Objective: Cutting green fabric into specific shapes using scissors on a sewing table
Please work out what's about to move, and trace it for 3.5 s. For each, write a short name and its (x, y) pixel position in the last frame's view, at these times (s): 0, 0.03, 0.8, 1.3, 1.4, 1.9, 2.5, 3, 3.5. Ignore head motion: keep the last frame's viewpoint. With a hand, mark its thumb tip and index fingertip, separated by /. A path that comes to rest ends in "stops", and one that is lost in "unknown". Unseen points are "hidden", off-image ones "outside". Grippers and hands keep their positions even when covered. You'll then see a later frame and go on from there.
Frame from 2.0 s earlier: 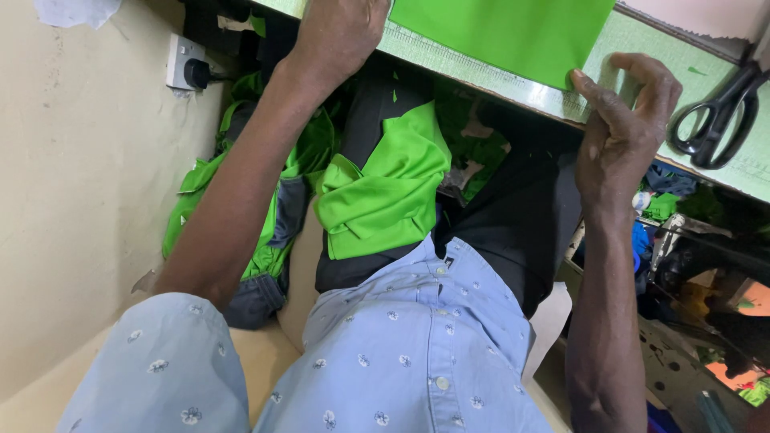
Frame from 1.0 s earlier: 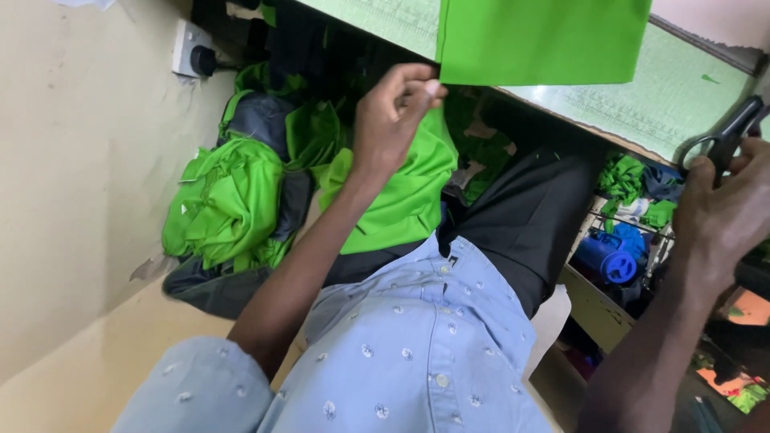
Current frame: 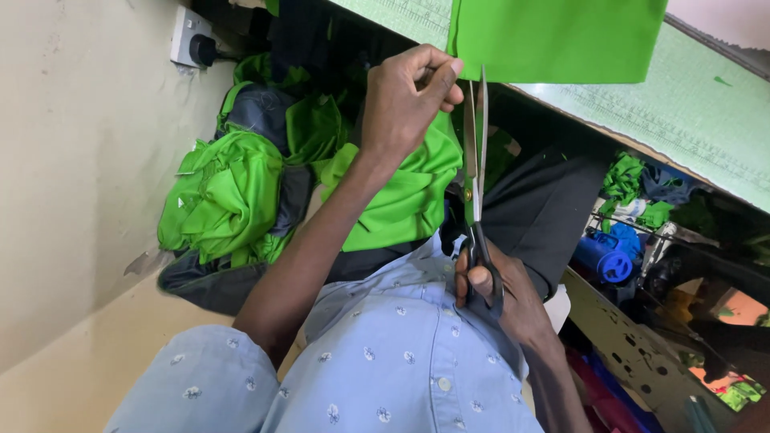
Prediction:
large black-handled scissors: (474, 198) (473, 198) (461, 172) (458, 167) (458, 166) (459, 154) (458, 141) (459, 108) (465, 50)
folded green fabric piece: (556, 36) (554, 37) (554, 30) (555, 29) (553, 27) (557, 26) (559, 9) outside outside
left hand: (459, 67)/(461, 75) (459, 67)/(460, 74) (450, 48)/(455, 72) (456, 34)/(461, 51) (467, 36)/(466, 57) (466, 39)/(465, 50) (466, 41)/(457, 59) (458, 47)/(452, 61) (456, 50)/(452, 61)
right hand: (477, 272)/(459, 279) (477, 272)/(459, 279) (455, 236)/(442, 240) (452, 231)/(434, 237) (453, 231)/(435, 237) (453, 222)/(436, 226) (460, 210)/(441, 218) (463, 176)/(448, 203) (475, 124)/(463, 159)

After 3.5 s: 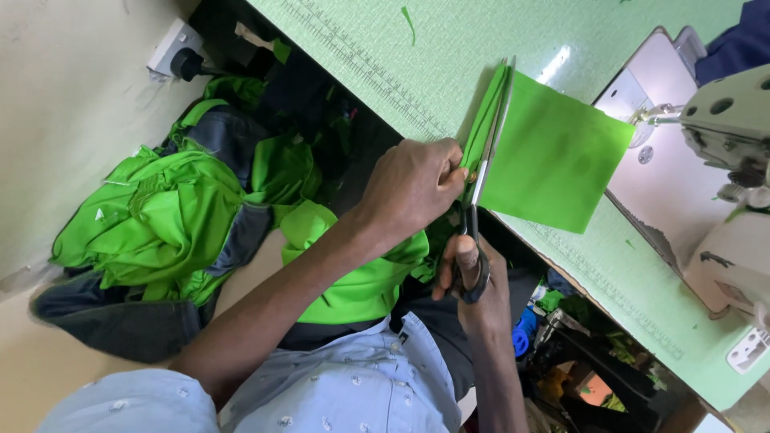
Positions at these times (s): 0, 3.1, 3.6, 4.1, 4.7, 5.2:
large black-handled scissors: (478, 186) (486, 254) (487, 257) (492, 234) (492, 222) (494, 218)
folded green fabric piece: (550, 147) hidden hidden (491, 144) (496, 140) (499, 138)
right hand: (463, 237)/(442, 259) (465, 310)/(448, 315) (471, 309)/(448, 313) (463, 285)/(454, 303) (467, 275)/(448, 287) (470, 272)/(446, 276)

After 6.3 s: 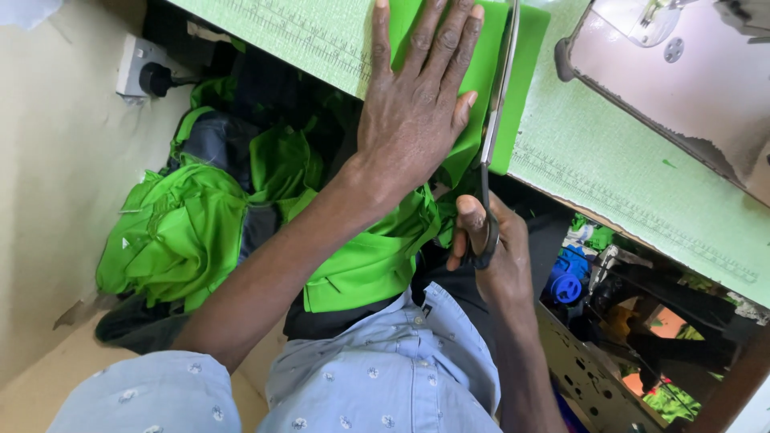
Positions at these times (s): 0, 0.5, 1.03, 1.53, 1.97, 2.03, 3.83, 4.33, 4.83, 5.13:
large black-handled scissors: (491, 138) (492, 226) (551, 155) (595, 197) (702, 158) stops
folded green fabric piece: (463, 75) (436, 74) (473, 90) (457, 83) hidden hidden outside outside hidden hidden
left hand: (482, 89)/(480, 9) outside (514, 37)/outside (519, 24)/outside unknown
right hand: (463, 199)/(463, 227) (460, 299)/(443, 305) (519, 242)/(574, 238) (558, 252)/(557, 270) (648, 214)/(680, 222) (640, 213)/(677, 219) outside outside (497, 227)/(492, 221) (407, 264)/(420, 248)

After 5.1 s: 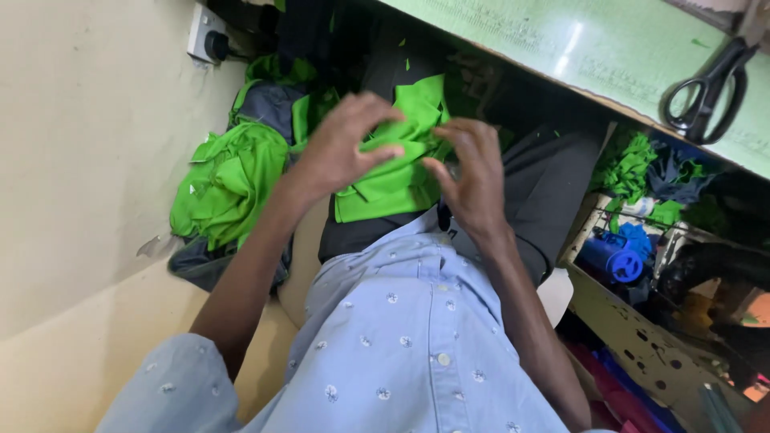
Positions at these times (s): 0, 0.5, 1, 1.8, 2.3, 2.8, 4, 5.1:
long green fabric piece: (397, 150) (408, 161) (395, 186) (471, 221) (441, 82) outside (464, 30) (460, 18)
left hand: (399, 143)/(401, 121) (391, 167)/(395, 162) (383, 184)/(386, 181) (448, 184)/(472, 167) unknown
right hand: (425, 158)/(436, 139) (438, 164)/(438, 157) (406, 193)/(404, 190) (526, 196)/(526, 187) (468, 177)/(467, 183) (419, 91)/(419, 91) (524, 148)/(511, 149) (516, 157)/(555, 71)

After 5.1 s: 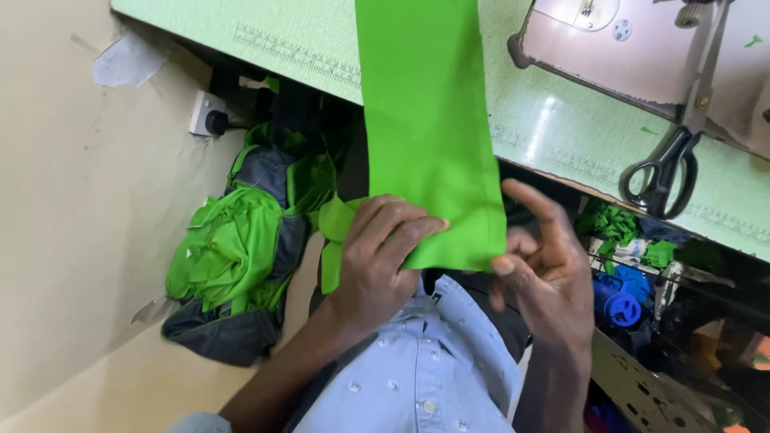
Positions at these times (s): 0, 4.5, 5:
long green fabric piece: (430, 126) (470, 92) (475, 92)
right hand: (483, 257)/(514, 180) (568, 132)/(547, 126) (555, 131)/(543, 127)

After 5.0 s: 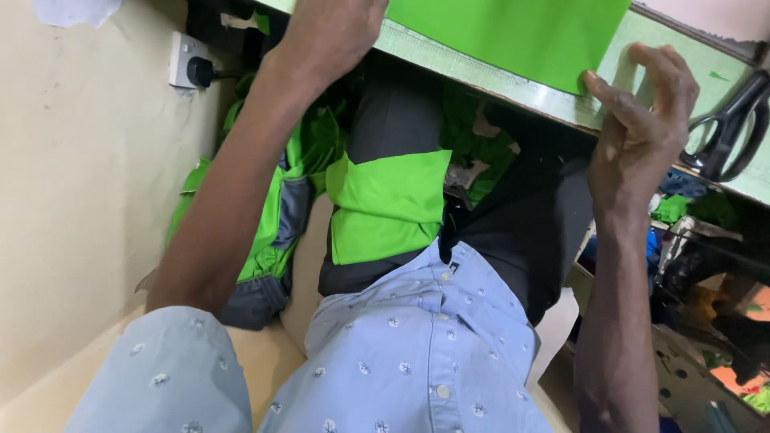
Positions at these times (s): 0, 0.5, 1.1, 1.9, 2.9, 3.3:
large black-handled scissors: (746, 102) (746, 102) (745, 100) (452, 224) (435, 179) (431, 155)
long green fabric piece: (505, 34) (509, 36) (535, 41) (526, 43) (510, 28) (503, 27)
right hand: (601, 82)/(588, 78) (600, 83)/(587, 80) (704, 138)/(744, 129) (453, 291)/(446, 302) (434, 242)/(432, 248) (424, 224)/(427, 226)

